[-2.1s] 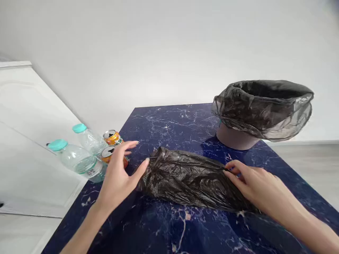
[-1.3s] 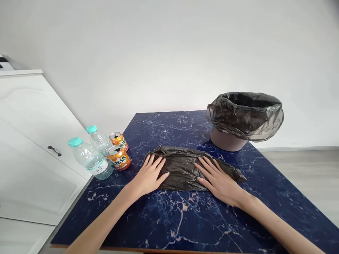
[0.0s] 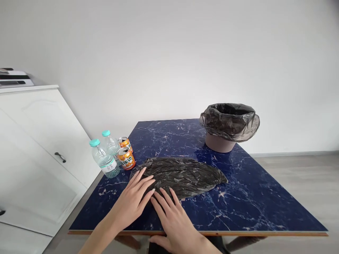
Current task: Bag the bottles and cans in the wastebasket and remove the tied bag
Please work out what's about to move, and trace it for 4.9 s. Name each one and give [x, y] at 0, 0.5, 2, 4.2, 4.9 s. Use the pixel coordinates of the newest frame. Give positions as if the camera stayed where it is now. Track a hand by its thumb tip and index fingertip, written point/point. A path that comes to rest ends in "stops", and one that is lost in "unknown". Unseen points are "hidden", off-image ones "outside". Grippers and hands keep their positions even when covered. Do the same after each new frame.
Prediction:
flat black plastic bag: [179, 177] [183, 199] [234, 173] [269, 178] [269, 178]
mauve plastic wastebasket: [220, 141] [220, 141] [220, 141] [178, 168] [180, 170]
translucent black bin liner: [230, 122] [230, 122] [230, 122] [177, 144] [180, 147]
left hand: [153, 192]/[157, 180] [149, 187]/[158, 182] [168, 173]/[171, 166] [154, 162]/[153, 160] [155, 163]/[155, 161]
right hand: [151, 237]/[150, 198] [192, 227]/[180, 223] [221, 181]/[226, 169] [201, 112]/[190, 113] [198, 108]/[185, 112]

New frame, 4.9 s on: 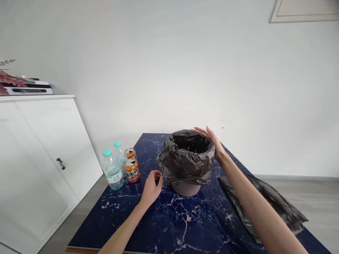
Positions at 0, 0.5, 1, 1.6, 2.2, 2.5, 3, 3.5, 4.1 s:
clear bottle with teal cap: [113, 171] [113, 171] [113, 171] [113, 175] [193, 115] [190, 137] [185, 148] [199, 147] [199, 147]
left hand: [162, 176]/[162, 175] [162, 180]/[163, 181] [116, 164]/[114, 162] [108, 162]/[103, 155] [180, 103]/[176, 85] [193, 124]/[191, 118] [187, 147]/[186, 142] [154, 128]/[154, 126] [118, 147]/[119, 146]
right hand: [207, 127]/[195, 129] [204, 125]/[202, 128] [212, 146]/[203, 143] [211, 148]/[202, 144] [202, 128]/[193, 129] [201, 127]/[192, 134] [200, 129]/[192, 136] [202, 127]/[193, 130] [197, 130]/[191, 131]

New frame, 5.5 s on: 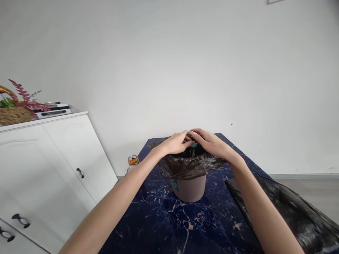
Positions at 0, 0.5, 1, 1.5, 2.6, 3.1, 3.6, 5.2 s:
orange soda can: [131, 171] [131, 171] [131, 171] [131, 171] [131, 171] [137, 178] [151, 132] hidden
orange soda can: [133, 161] [133, 161] [133, 161] [133, 161] [133, 161] [133, 161] [133, 161] [142, 128]
left hand: [195, 143]/[196, 138] [177, 137]/[175, 137] [160, 139]/[175, 141] unknown
right hand: [191, 132]/[187, 133] [193, 132]/[190, 133] [199, 127]/[190, 134] [209, 123]/[191, 129] [195, 125]/[191, 125] [195, 126]/[191, 125] [190, 130]/[188, 128] [187, 132]/[185, 131]

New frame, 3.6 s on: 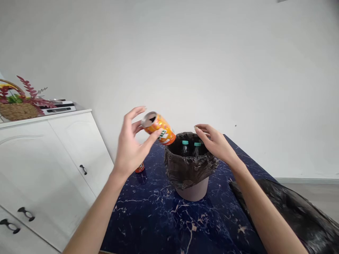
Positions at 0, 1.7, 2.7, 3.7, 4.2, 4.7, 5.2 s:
translucent black bin liner: [191, 166] [191, 166] [191, 166] [191, 166] [191, 166] [188, 160] [191, 157]
orange soda can: [140, 168] [146, 126] [201, 147] [195, 147] [199, 144] stops
left hand: [160, 132]/[147, 109] [145, 124]/[132, 116] [178, 132]/[177, 131] [172, 137]/[169, 138] [167, 138]/[165, 143] [166, 138]/[165, 139] [161, 128]/[155, 119]
right hand: [196, 129]/[193, 127] [193, 131]/[190, 130] [202, 128]/[200, 129] [194, 141]/[198, 138] [205, 132]/[206, 132] [205, 134]/[204, 136] [217, 125]/[224, 119]

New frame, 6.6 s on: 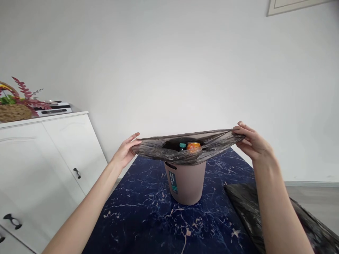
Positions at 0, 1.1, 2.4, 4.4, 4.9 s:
translucent black bin liner: [186, 155] [189, 153] [186, 149] [181, 145] [182, 144]
left hand: [143, 142]/[140, 135] [162, 155]/[165, 147] [178, 145]/[179, 149] [190, 150]/[169, 122] [187, 143]/[175, 124]

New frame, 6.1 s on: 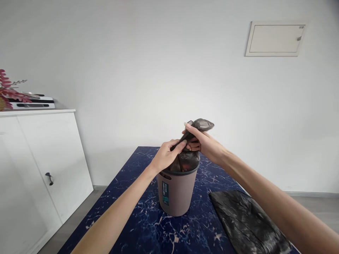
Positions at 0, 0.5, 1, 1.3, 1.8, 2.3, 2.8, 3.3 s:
translucent black bin liner: [184, 156] [181, 154] [183, 156] [187, 154] [181, 159] [183, 157] [176, 158] [171, 155]
left hand: [187, 141]/[188, 151] [169, 133]/[170, 140] [182, 142]/[184, 151] [187, 153]/[191, 157] [182, 150]/[184, 155] [181, 141]/[184, 147] [177, 141]/[176, 146] [176, 141]/[173, 148]
right hand: [184, 124]/[187, 136] [204, 123]/[199, 129] [179, 146]/[177, 139] [176, 138]/[177, 148] [188, 156]/[185, 160] [195, 149]/[188, 146] [187, 154]/[172, 142] [173, 159]/[177, 152]

